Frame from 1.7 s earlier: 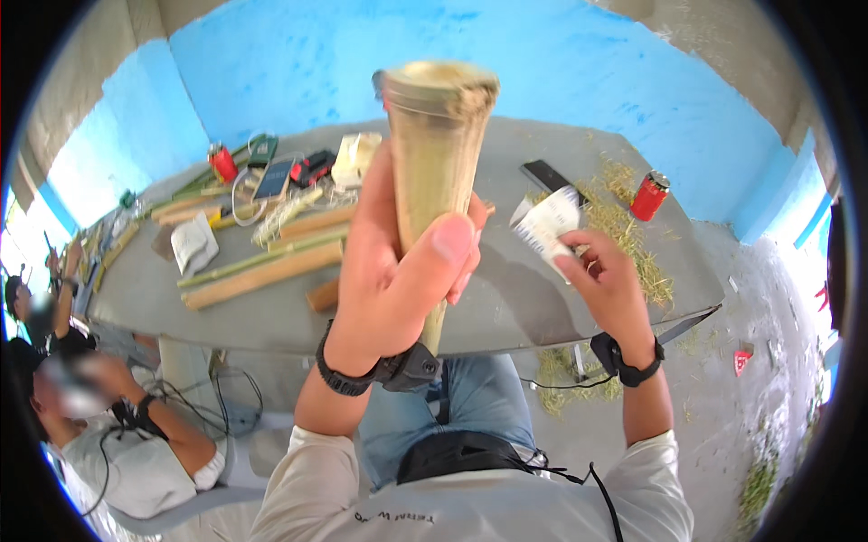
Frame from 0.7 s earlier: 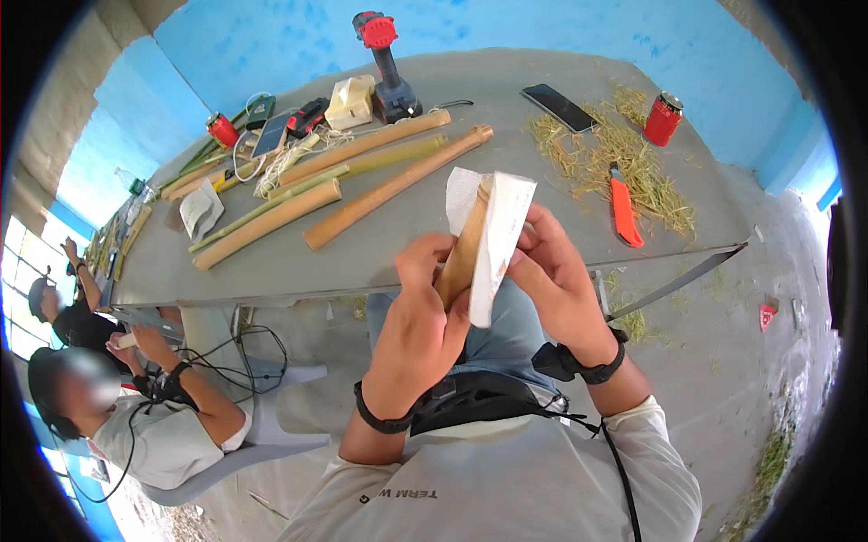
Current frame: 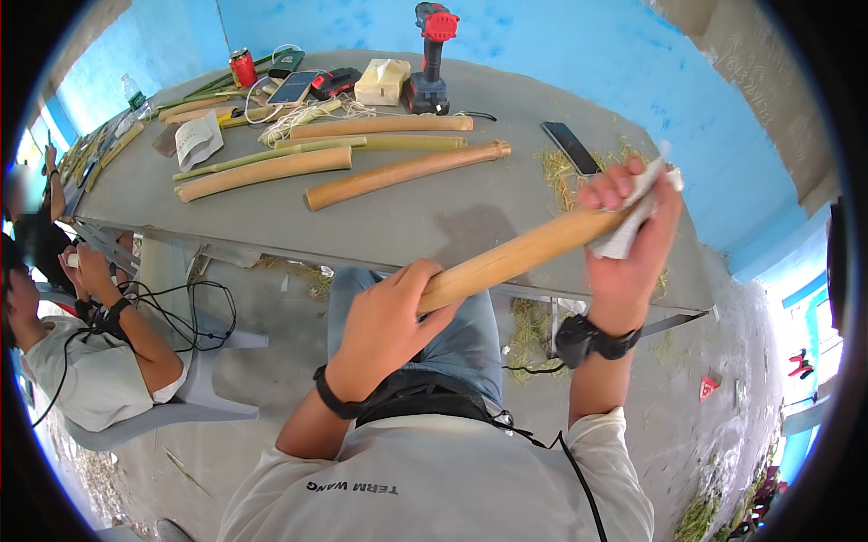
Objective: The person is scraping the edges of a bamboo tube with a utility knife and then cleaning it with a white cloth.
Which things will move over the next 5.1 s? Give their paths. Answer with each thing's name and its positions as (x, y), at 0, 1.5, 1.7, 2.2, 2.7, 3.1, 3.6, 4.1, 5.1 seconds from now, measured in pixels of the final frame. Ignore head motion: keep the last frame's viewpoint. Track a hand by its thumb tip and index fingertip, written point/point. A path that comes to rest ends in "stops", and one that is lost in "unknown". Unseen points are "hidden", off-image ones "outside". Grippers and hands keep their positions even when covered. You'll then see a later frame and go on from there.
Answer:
pale green and tan bamboo tube: (529, 249) (510, 162) (500, 152) (519, 161) (514, 179) (500, 237) (480, 254) (470, 279) (458, 290)
white printed sanding cloth: (637, 210) (579, 95) (535, 71) (582, 122) (550, 136) (559, 209) (560, 221) (552, 256) (536, 258)
left hand: (455, 301)/(437, 274) (518, 195)/(508, 191) (506, 203)/(511, 186) (524, 199)/(521, 191) (504, 187)/(495, 149) (482, 253)/(469, 238) (463, 271)/(448, 245) (474, 312)/(454, 294) (465, 329)/(444, 315)
right hand: (667, 173)/(637, 175) (604, 5)/(558, 51) outside/(512, 33) (554, 10)/(548, 87) (567, 91)/(527, 99) (594, 172)/(575, 193) (610, 187)/(581, 213) (599, 208)/(575, 234) (570, 213)/(549, 227)

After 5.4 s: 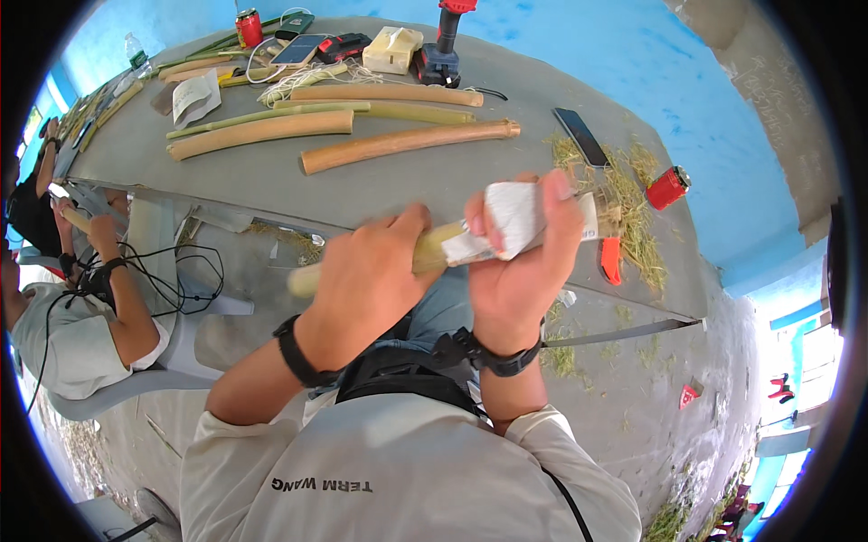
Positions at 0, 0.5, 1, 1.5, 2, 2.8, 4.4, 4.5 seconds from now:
pale green and tan bamboo tube: (437, 247) (427, 259) (418, 264) (412, 248) (405, 266) (446, 235) (470, 220) (468, 223)
white printed sanding cloth: (515, 221) (494, 223) (479, 222) (471, 221) (470, 229) (553, 218) (563, 202) (570, 206)
left hand: (426, 256)/(420, 222) (438, 298)/(428, 286) (431, 282)/(411, 275) (413, 262)/(392, 255) (412, 278)/(396, 261) (379, 266)/(368, 237) (305, 235)/(316, 293) (298, 234)/(308, 291)
right hand: (561, 184)/(537, 199) (525, 172)/(508, 217) (517, 173)/(493, 204) (516, 164)/(483, 187) (525, 188)/(470, 182) (628, 182)/(583, 200) (605, 161)/(567, 164) (625, 166)/(588, 170)

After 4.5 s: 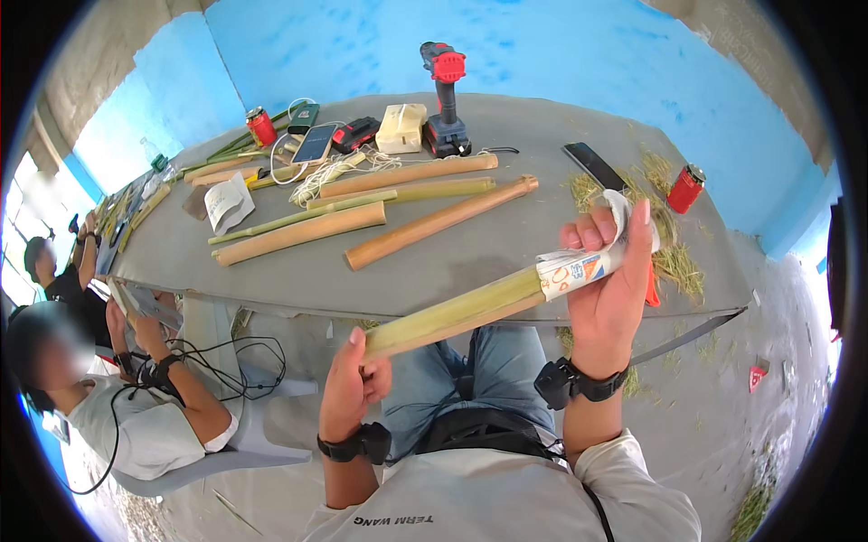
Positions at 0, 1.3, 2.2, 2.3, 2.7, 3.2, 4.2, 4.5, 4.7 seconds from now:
pale green and tan bamboo tube: (509, 297) (475, 269) (454, 249) (450, 229) (479, 258) (492, 276) (542, 291) (543, 306) (544, 322)
white printed sanding cloth: (594, 260) (521, 269) (477, 245) (469, 226) (509, 236) (510, 216) (541, 290) (547, 299) (557, 310)
left hand: (359, 327)/(376, 375) (420, 364)/(445, 332) (414, 261)/(399, 239) (424, 254)/(408, 234) (481, 299)/(461, 304) (507, 337)/(483, 349) (525, 365)/(511, 357) (534, 374)/(514, 375) (535, 391)/(511, 399)
right hand: (635, 209)/(603, 222) (516, 282)/(525, 253) (487, 258)/(485, 237) (485, 224)/(476, 208) (504, 222)/(506, 218) (558, 248)/(512, 204) (557, 267)/(520, 259) (570, 282)/(539, 265) (596, 297)/(546, 268)

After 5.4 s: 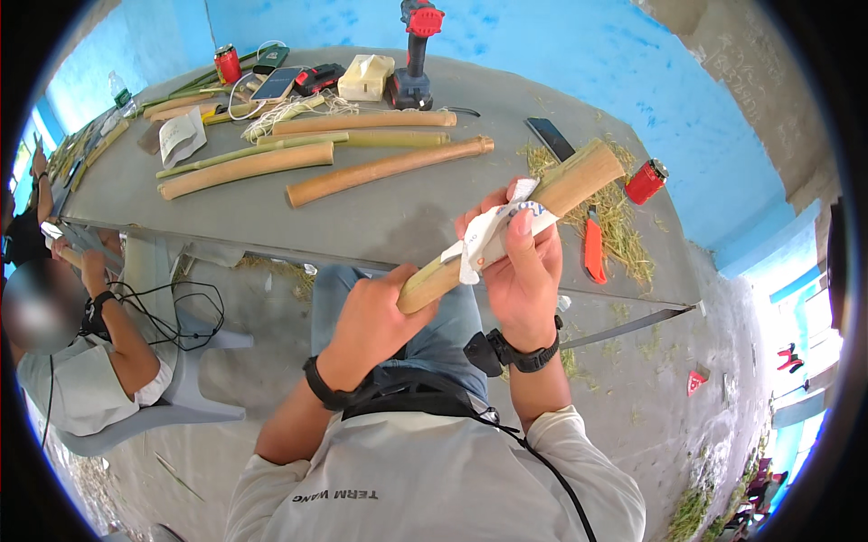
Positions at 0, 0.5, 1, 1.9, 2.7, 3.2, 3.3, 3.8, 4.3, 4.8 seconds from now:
pale green and tan bamboo tube: (488, 244) (484, 249) (472, 255) (453, 259) (464, 243) (483, 293) (481, 282) (458, 293) (450, 286) (442, 282)
white printed sanding cloth: (496, 230) (490, 239) (471, 247) (480, 227) (425, 272) (540, 243) (532, 234) (503, 266) (481, 247) (477, 245)
left hand: (435, 298)/(416, 288) (446, 328)/(421, 331) (436, 344)/(419, 343) (393, 305)/(374, 290) (409, 361)/(390, 364) (425, 364)/(402, 365) (419, 340)/(399, 333) (403, 379)/(392, 378) (393, 351)/(378, 347) (388, 338)/(367, 328)
right hand: (526, 208)/(505, 191) (516, 214)/(496, 207) (491, 227)/(477, 204) (515, 208)/(496, 186) (440, 249)/(425, 235) (576, 217)/(554, 200) (561, 218)/(540, 204) (516, 252)/(493, 219) (526, 234)/(500, 202) (515, 228)/(502, 201)

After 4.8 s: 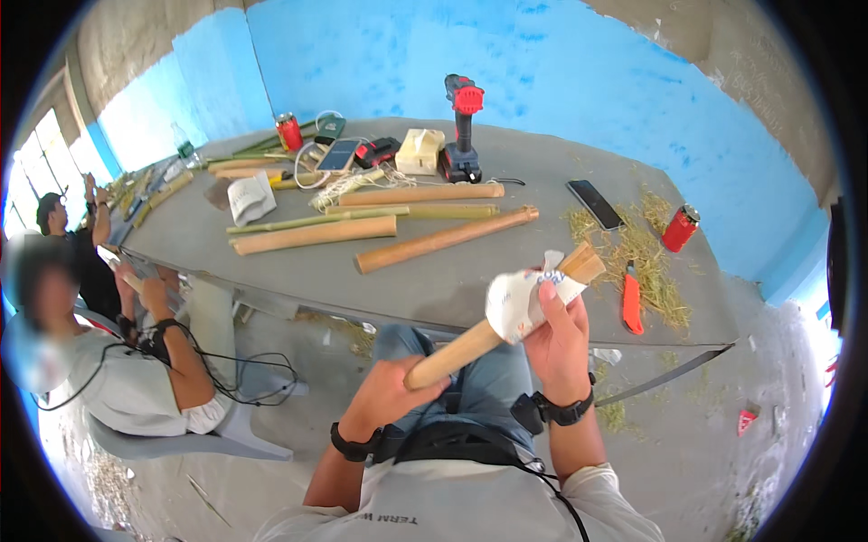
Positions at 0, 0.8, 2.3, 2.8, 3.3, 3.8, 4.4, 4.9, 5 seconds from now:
pale green and tan bamboo tube: (494, 332) (507, 320) (520, 314) (491, 325) (496, 321) (501, 329) stops
white printed sanding cloth: (523, 299) (550, 267) (565, 270) (525, 292) (537, 286) (570, 288) (588, 266) (589, 268) (594, 269)
left hand: (444, 382)/(425, 373) (450, 400)/(435, 397) (459, 374)/(446, 361) (430, 376)/(415, 365) (429, 380)/(415, 360) (414, 380)/(402, 350) (428, 388)/(413, 373) stops
right hand: (556, 283)/(545, 259) (593, 247)/(566, 227) (591, 249)/(563, 245) (548, 275)/(519, 272) (557, 269)/(523, 264) (596, 275)/(565, 270) (611, 258)/(580, 255) (604, 257)/(578, 249) (609, 263)/(588, 251)

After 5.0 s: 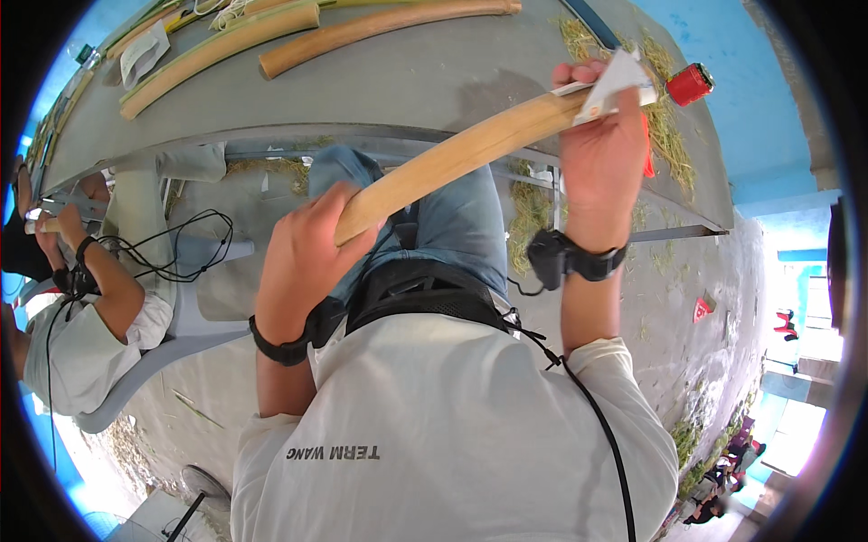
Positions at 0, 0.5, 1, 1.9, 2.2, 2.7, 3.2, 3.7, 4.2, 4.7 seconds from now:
pale green and tan bamboo tube: (481, 144) (485, 150) (492, 128) (463, 113) (465, 125) (471, 94) (485, 131) (510, 129) (539, 135) (534, 165)
white printed sanding cloth: (610, 85) (617, 89) (594, 56) (446, 119) (612, 46) (450, 106) (595, 62) (590, 82) (545, 123) (652, 116)
left hand: (380, 229)/(356, 212) (383, 245)/(360, 227) (415, 226)/(378, 213) (420, 224)/(381, 220) (373, 236)/(345, 225) (425, 213)/(389, 206) (400, 232)/(367, 222) (432, 218)/(397, 212) (447, 243)/(416, 222) (429, 244)/(400, 228)
right hand: (633, 83)/(602, 60) (644, 85)/(617, 61) (611, 46)/(583, 30) (484, 84)/(431, 97) (651, 39)/(605, 20) (469, 82)/(429, 88) (622, 55)/(587, 39) (626, 73)/(596, 51) (582, 103)/(542, 97) (685, 109)/(654, 84)

